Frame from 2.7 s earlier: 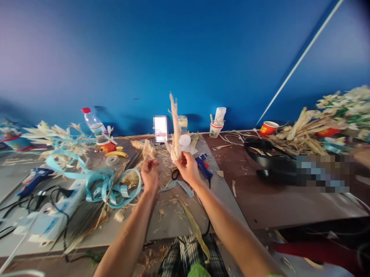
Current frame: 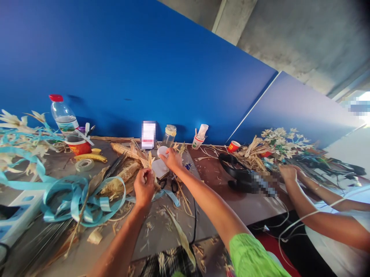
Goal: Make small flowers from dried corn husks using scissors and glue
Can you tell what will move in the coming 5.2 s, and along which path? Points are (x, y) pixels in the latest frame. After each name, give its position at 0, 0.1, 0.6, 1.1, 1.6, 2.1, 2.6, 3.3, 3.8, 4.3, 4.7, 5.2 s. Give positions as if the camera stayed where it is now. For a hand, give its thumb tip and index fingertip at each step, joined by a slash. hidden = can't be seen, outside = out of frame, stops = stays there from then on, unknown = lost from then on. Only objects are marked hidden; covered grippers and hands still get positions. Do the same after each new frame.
tiny corn husk petal cluster: hidden hidden hidden hidden (164, 139) (152, 146) hidden hidden hidden (178, 140) (171, 136) (165, 143)
right hand: (160, 155)/(166, 152) (155, 157)/(160, 156) (178, 144)/(175, 143) (164, 153)/(164, 152) (164, 144)/(164, 148) (156, 150)/(156, 151) (165, 149)/(162, 152) (177, 144)/(175, 144) (171, 146)/(172, 147) (175, 142)/(175, 143) (168, 138)/(168, 140) (165, 149)/(164, 150)

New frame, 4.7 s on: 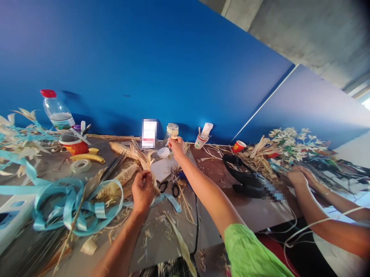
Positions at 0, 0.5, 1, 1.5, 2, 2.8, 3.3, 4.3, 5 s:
small corn husk flower in progress: (147, 162) (148, 161) (147, 162) (147, 162) (147, 162) (147, 162) (145, 162) (156, 169) (161, 173)
round white plastic lid: (164, 152) (164, 152) (164, 152) (162, 153) (155, 150) (158, 154) stops
tiny corn husk petal cluster: (173, 136) (166, 143) (165, 144) (162, 145) stops
left hand: (151, 173)/(151, 173) (151, 173)/(151, 173) (150, 173)/(150, 173) (149, 173)/(150, 174) (150, 173)/(150, 174) (149, 174)/(149, 173) (148, 174)/(148, 173) (159, 177)/(158, 177) (162, 178)/(159, 173)
right hand: (170, 137)/(169, 139) (166, 149)/(165, 150) (167, 151)/(167, 151) (160, 159)/(165, 149) (152, 153)/(159, 148) (164, 163)/(169, 158) (172, 164)/(172, 158) (159, 173)/(157, 170) (162, 177)/(161, 175)

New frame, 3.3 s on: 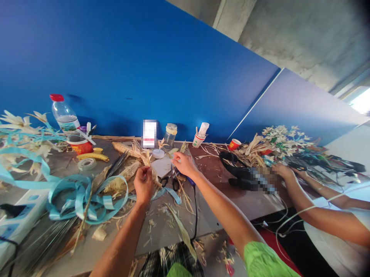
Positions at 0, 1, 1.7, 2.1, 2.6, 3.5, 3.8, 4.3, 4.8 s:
small corn husk flower in progress: (147, 158) (158, 165) (162, 168) (165, 168) (169, 172) (167, 169) (167, 170) (165, 172) (160, 173)
left hand: (151, 169)/(150, 169) (160, 172)/(159, 172) (163, 172)/(161, 169) (164, 173)/(163, 171) (169, 177)/(169, 177) (166, 174)/(165, 178) (169, 174)/(167, 178) (165, 174)/(163, 174) (160, 171)/(161, 172)
right hand: (172, 160)/(172, 155) (160, 168)/(159, 166) (164, 171)/(163, 171) (171, 168)/(168, 164) (171, 169)/(171, 172) (174, 168)/(169, 166) (176, 165)/(172, 160) (175, 167)/(171, 177) (164, 176)/(167, 182)

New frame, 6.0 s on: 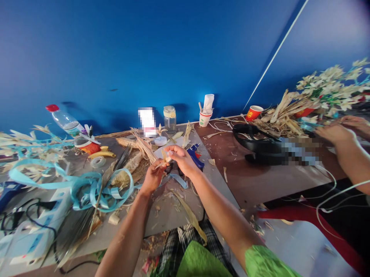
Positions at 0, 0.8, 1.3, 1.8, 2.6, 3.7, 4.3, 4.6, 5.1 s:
small corn husk flower in progress: (165, 161) (164, 160) (152, 153) (151, 154) (157, 153) (151, 154) (152, 156) (151, 155) (149, 154)
left hand: (166, 164)/(168, 167) (166, 163)/(167, 164) (155, 159)/(152, 159) (156, 159)/(153, 160) (160, 161)/(162, 160) (154, 158)/(153, 160) (157, 160)/(157, 161) stops
right hand: (168, 153)/(166, 151) (178, 142)/(174, 147) (188, 143)/(188, 141) (179, 149)/(177, 146) (161, 164)/(163, 168) (179, 136)/(178, 137) (179, 141)/(176, 141) (179, 146)/(176, 147) (180, 142)/(177, 143)

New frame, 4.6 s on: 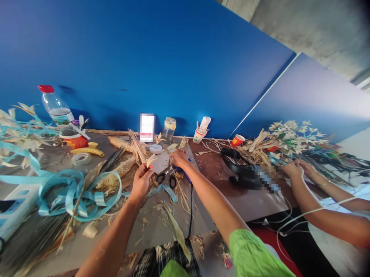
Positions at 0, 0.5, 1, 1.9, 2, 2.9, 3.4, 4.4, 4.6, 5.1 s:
small corn husk flower in progress: (149, 162) (147, 161) (147, 161) (148, 162) (148, 162) (149, 162) (147, 164) (155, 168) stops
left hand: (154, 168)/(152, 170) (154, 169)/(152, 169) (154, 170)/(153, 169) (155, 169)/(153, 170) (155, 169)/(153, 170) (155, 169)/(153, 171) (154, 168)/(152, 170) (164, 171)/(161, 174) (163, 170)/(160, 172) (162, 171)/(158, 173)
right hand: (174, 158)/(170, 158) (176, 154)/(172, 154) (168, 148)/(168, 149) (173, 152)/(171, 152) (173, 150)/(172, 150) (170, 157)/(171, 158) (170, 156)/(173, 159) (161, 168)/(167, 170) (162, 168)/(165, 169) (162, 166)/(168, 170)

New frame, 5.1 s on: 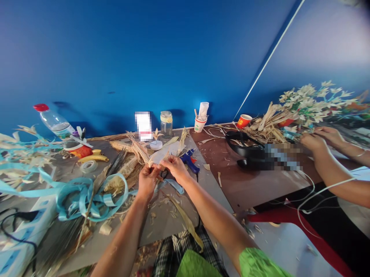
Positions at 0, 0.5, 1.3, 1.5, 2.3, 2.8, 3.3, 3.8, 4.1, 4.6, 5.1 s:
small corn husk flower in progress: (152, 164) (151, 164) (155, 163) (155, 163) (160, 165) (150, 159) (144, 160) (138, 160) stops
left hand: (161, 166)/(159, 168) (159, 167)/(157, 168) (163, 166)/(163, 168) (166, 168)/(164, 170) (164, 168)/(162, 170) (156, 163)/(159, 166) (150, 162)/(150, 168) (144, 162)/(146, 168) stops
right hand: (161, 161)/(169, 165) (161, 161)/(166, 163) (161, 163)/(160, 160) (161, 162)/(160, 163) (161, 163)/(164, 166) (163, 159)/(166, 167) (160, 164)/(162, 169) (166, 157)/(169, 162) (170, 160)/(173, 158) (166, 171)/(174, 162) (167, 175)/(171, 168)

